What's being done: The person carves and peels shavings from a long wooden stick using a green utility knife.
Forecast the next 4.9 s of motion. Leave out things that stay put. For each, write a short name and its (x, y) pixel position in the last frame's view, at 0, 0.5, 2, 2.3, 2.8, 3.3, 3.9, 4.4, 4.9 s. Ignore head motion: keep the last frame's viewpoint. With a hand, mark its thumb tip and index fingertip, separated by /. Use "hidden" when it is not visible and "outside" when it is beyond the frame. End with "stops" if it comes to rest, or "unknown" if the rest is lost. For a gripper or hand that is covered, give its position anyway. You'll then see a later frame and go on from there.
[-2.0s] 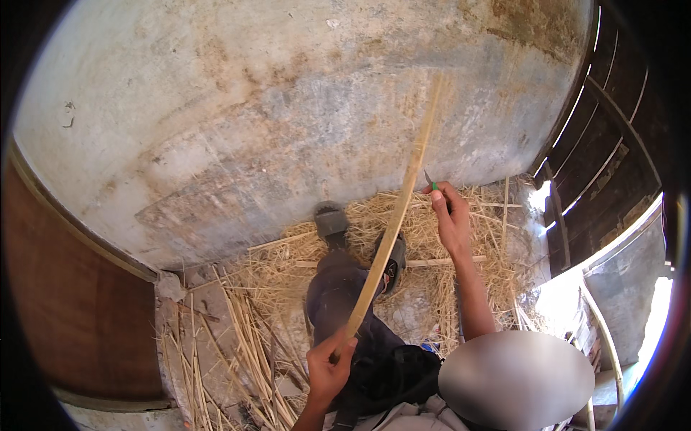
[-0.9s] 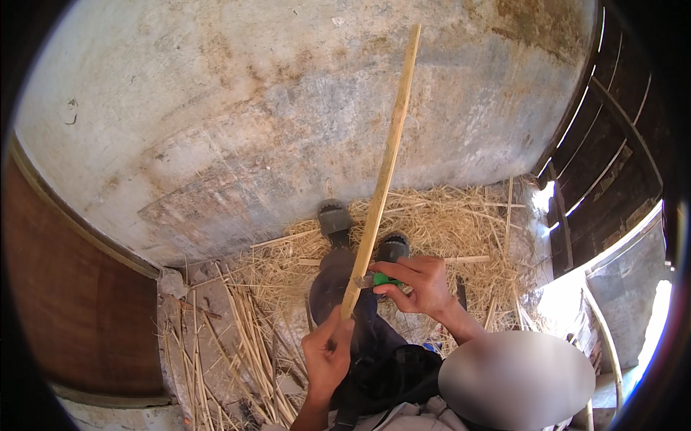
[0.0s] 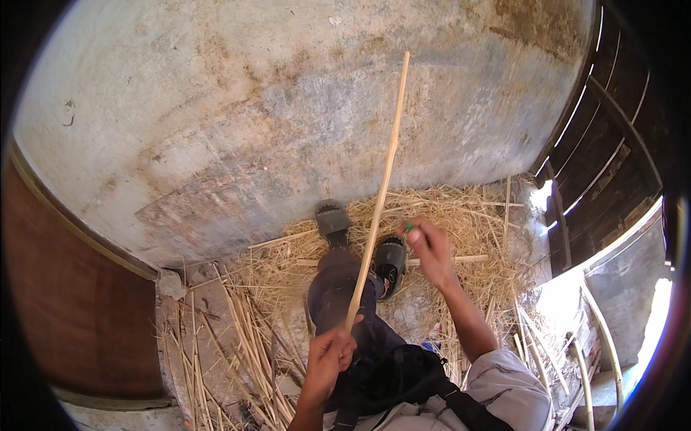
long pale wooden stick: (380, 203) (380, 187) (397, 241) (389, 210) (408, 210) (412, 199) (409, 198) (403, 194) (413, 191)
green utility knife: (410, 228) (379, 291) (444, 170) (438, 196) (429, 215) (433, 220) (433, 221) (422, 229) (430, 225)
left hand: (344, 329)/(359, 321) (345, 319)/(357, 306) (349, 356)/(350, 341) (336, 337)/(351, 334) (344, 329)/(366, 335) (338, 321)/(358, 338) (339, 321)/(357, 333) (353, 321)/(359, 323) (364, 321)/(360, 306)
right hand: (406, 233)/(402, 229) (373, 302)/(377, 283) (434, 170)/(434, 174) (440, 185)/(424, 188) (402, 214)/(393, 209) (407, 220)/(391, 211) (402, 226)/(390, 208) (391, 243)/(383, 217) (397, 238)/(391, 213)

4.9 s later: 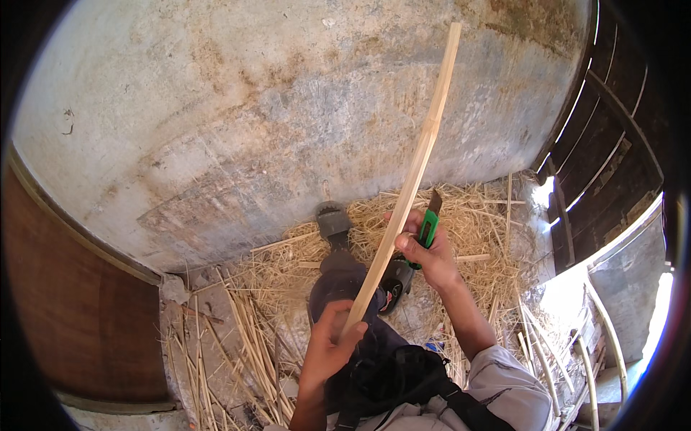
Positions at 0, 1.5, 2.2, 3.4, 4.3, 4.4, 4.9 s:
long pale wooden stick: (409, 192) (374, 174) (368, 179) (378, 225) (358, 197) (354, 194) (354, 178)
green utility knife: (428, 226) (376, 291) (372, 288) (412, 198) (415, 228) (404, 249) (372, 293)
left hand: (363, 323)/(358, 309) (350, 319)/(345, 303) (347, 320)/(340, 304) (353, 345)/(349, 334) (339, 317)/(360, 312) (339, 313)/(360, 307) (349, 313)/(347, 294)
right hand: (394, 240)/(388, 215) (372, 302)/(373, 281) (367, 298)/(370, 277) (403, 200)/(408, 189) (407, 234)/(408, 224) (394, 257)/(395, 242) (368, 304)/(371, 284)

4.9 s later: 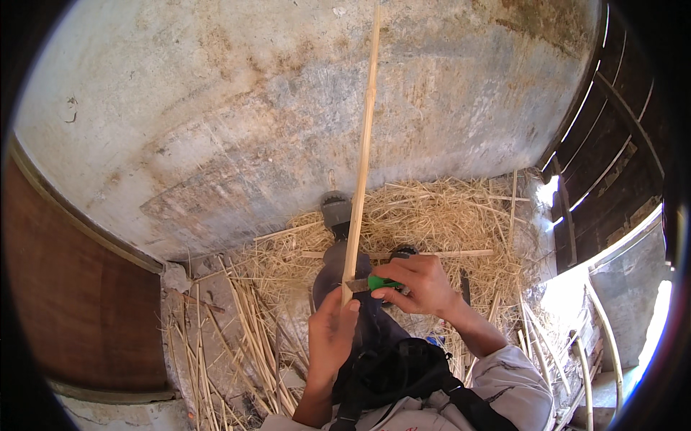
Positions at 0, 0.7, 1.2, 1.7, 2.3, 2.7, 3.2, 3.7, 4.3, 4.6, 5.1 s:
long pale wooden stick: (364, 167) (371, 174) (393, 203) (391, 206) (379, 180) (380, 180) (377, 180) (374, 180) (372, 205) (373, 210) (457, 235)
green utility knife: (379, 283) (386, 269) (422, 199) (427, 197) (384, 281) (385, 281) (383, 276) (382, 271) (396, 233) (401, 213) (450, 157)
left hand: (355, 303)/(353, 284) (360, 309)/(354, 290) (370, 328)/(364, 312) (363, 331)/(359, 314) (363, 313)/(353, 291) (363, 315)/(354, 293) (361, 315)/(353, 295) (359, 315)/(350, 295) (360, 325)/(351, 307) (360, 330)/(351, 312) (378, 358)/(369, 338)
right hand: (375, 295)/(378, 274) (380, 276)/(386, 257) (413, 201)/(420, 193) (419, 200)/(422, 193) (378, 293)/(382, 275) (378, 293)/(384, 274) (377, 287)/(384, 267) (374, 283)/(382, 264) (387, 241)/(392, 226) (391, 216)/(397, 206) (439, 154)/(439, 159)

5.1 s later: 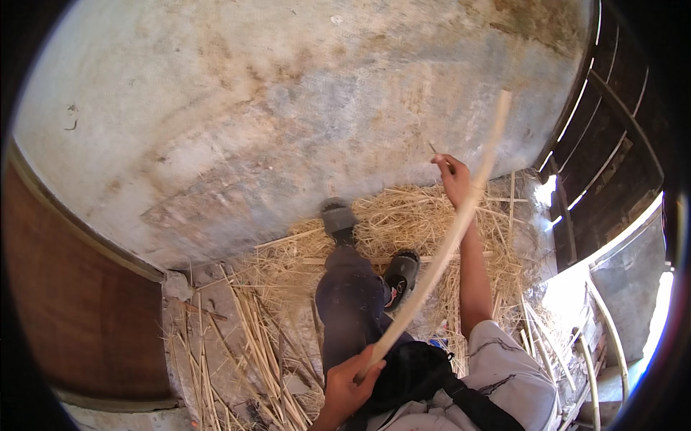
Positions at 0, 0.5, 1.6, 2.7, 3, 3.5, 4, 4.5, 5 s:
long pale wooden stick: (453, 237) (371, 200) (393, 195) (378, 194) (378, 193) (371, 194) (366, 171) (363, 172) (367, 181)
green utility knife: (444, 161) (447, 196) (408, 229) (379, 290) (382, 293) (387, 278) (377, 294) (375, 292) (386, 272)
left hand: (381, 360)/(371, 342) (349, 330)/(353, 315) (363, 316)/(365, 313) (358, 310)/(357, 304) (359, 310)/(361, 304) (356, 308)/(361, 309) (351, 309)/(358, 318) (348, 308)/(359, 322) (358, 314)/(364, 326)
right hand: (434, 159)/(434, 163) (443, 195)/(447, 187) (388, 237)/(379, 229) (369, 298)/(370, 285) (368, 299)/(370, 286) (363, 295)/(365, 290) (372, 305)/(370, 285) (370, 305)/(368, 279) (387, 267)/(391, 247)

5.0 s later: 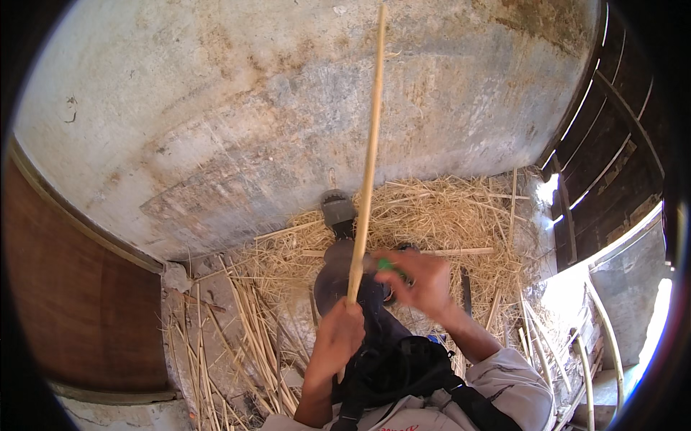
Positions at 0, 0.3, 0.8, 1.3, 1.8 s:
long pale wooden stick: (369, 172) (414, 189) (375, 165) (376, 162) (405, 182)
green utility knife: (387, 266) (441, 207) (384, 291) (381, 287) (446, 201)
left hand: (357, 309)/(363, 321) (363, 330)/(365, 345) (356, 312)/(359, 324) (357, 312)/(356, 323) (365, 331)/(363, 337)
right hand: (387, 261)/(393, 241) (434, 211)/(429, 206) (377, 303)/(374, 279) (373, 299)/(375, 274) (434, 208)/(432, 202)

